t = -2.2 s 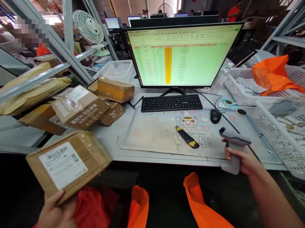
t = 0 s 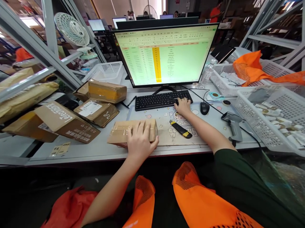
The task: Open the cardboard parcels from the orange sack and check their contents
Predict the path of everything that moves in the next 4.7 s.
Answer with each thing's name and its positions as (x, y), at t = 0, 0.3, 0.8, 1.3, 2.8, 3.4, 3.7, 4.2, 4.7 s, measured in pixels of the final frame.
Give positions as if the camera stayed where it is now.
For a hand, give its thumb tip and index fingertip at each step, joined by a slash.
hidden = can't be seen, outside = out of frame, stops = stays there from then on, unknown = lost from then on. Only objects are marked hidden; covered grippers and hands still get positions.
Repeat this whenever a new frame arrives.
small brown cardboard box with white labels: (132, 133) (128, 135) (129, 131) (132, 131) (130, 128) (131, 129) (153, 131) stops
black and yellow utility knife: (181, 129) (182, 129) (158, 145) (186, 106) (156, 137) (185, 120) (158, 132) (159, 130) (210, 114)
left hand: (156, 134)/(151, 123) (145, 143)/(141, 136) (145, 143)/(139, 134) (135, 148)/(134, 142) (144, 141)/(137, 129) (123, 139)/(115, 123) (150, 143)/(141, 136) (156, 142)/(148, 137) (152, 142)/(144, 137)
right hand: (175, 103)/(178, 99) (175, 120)/(178, 116) (162, 150)/(159, 138) (184, 111)/(185, 107) (160, 142)/(157, 132) (186, 124)/(182, 116) (162, 137)/(159, 128) (160, 131)/(165, 131) (206, 116)/(211, 116)

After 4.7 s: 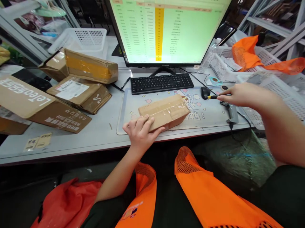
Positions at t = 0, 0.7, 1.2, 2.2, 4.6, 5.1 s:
black and yellow utility knife: (218, 97) (202, 103) stops
left hand: (163, 126)/(152, 121) (174, 111)/(182, 94) (169, 106)/(178, 90) (162, 91)/(156, 97) unknown
right hand: (213, 100)/(216, 100) (183, 110)/(183, 104) (181, 106)/(177, 105) (178, 127)/(182, 130) unknown

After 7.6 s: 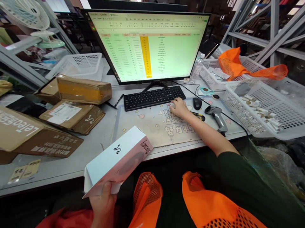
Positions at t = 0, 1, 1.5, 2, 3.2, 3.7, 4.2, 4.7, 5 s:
grey handheld barcode scanner: (217, 117) (217, 117) (219, 119) hidden (226, 157) (213, 147) (217, 117) stops
flat cardboard box with white lettering: (33, 136) (32, 140) (10, 151) (37, 152) (146, 129) (147, 130) (130, 147) (130, 142) (124, 146)
left hand: (109, 181)/(91, 170) (86, 140)/(80, 121) (18, 153)/outside outside/(9, 207) (130, 147)/(139, 147) (132, 144)/(141, 145) (110, 161)/(107, 137) (132, 150)/(132, 131) (125, 155)/(126, 130)

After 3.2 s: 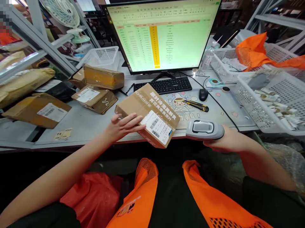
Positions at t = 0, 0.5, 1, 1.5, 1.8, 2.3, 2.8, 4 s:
grey handheld barcode scanner: (206, 130) (195, 122) (220, 108) stops
black and yellow utility knife: (196, 105) (196, 105) (196, 105) (196, 105) (196, 105) (197, 107) (170, 131) (195, 124)
flat cardboard box with white lettering: (149, 114) (150, 115) (133, 126) (134, 122) (129, 124) (136, 125) (130, 124) (141, 127)
left hand: (132, 124)/(140, 126) (134, 122)/(142, 124) (115, 130)/(112, 108) (133, 125)/(134, 110) (126, 127)/(128, 108) (144, 105)/(144, 108) (147, 138)/(148, 131) (135, 148)/(133, 142)
right hand: (203, 144)/(193, 132) (194, 140)/(184, 128) (222, 105)/(225, 109) (175, 90)/(176, 86) (180, 91)/(183, 87) (198, 111)/(201, 107) (175, 136)/(167, 131) (195, 128)/(195, 120)

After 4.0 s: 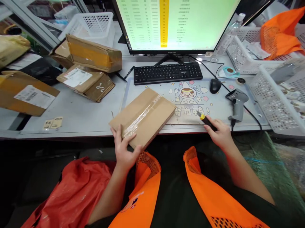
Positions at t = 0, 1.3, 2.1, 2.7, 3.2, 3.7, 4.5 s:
black and yellow utility knife: (208, 122) (165, 118) (193, 103) (171, 116) (208, 100) (211, 105) (211, 105)
flat cardboard box with white lettering: (143, 118) (130, 107) (132, 109) (156, 116) (159, 118) (158, 124) (159, 118)
left hand: (138, 144)/(135, 137) (149, 126)/(145, 116) (120, 119)/(111, 107) (155, 137)/(146, 125) (168, 111)/(170, 98) (173, 108)/(183, 96) (171, 108)/(176, 97)
right hand: (205, 125)/(205, 115) (167, 123)/(162, 115) (192, 104)/(187, 97) (173, 119)/(170, 114) (206, 100)/(210, 97) (179, 117)/(181, 105) (181, 115)/(181, 109)

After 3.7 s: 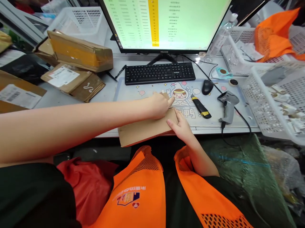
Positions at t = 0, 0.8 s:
left hand: (162, 111)/(173, 98) (159, 111)/(166, 99)

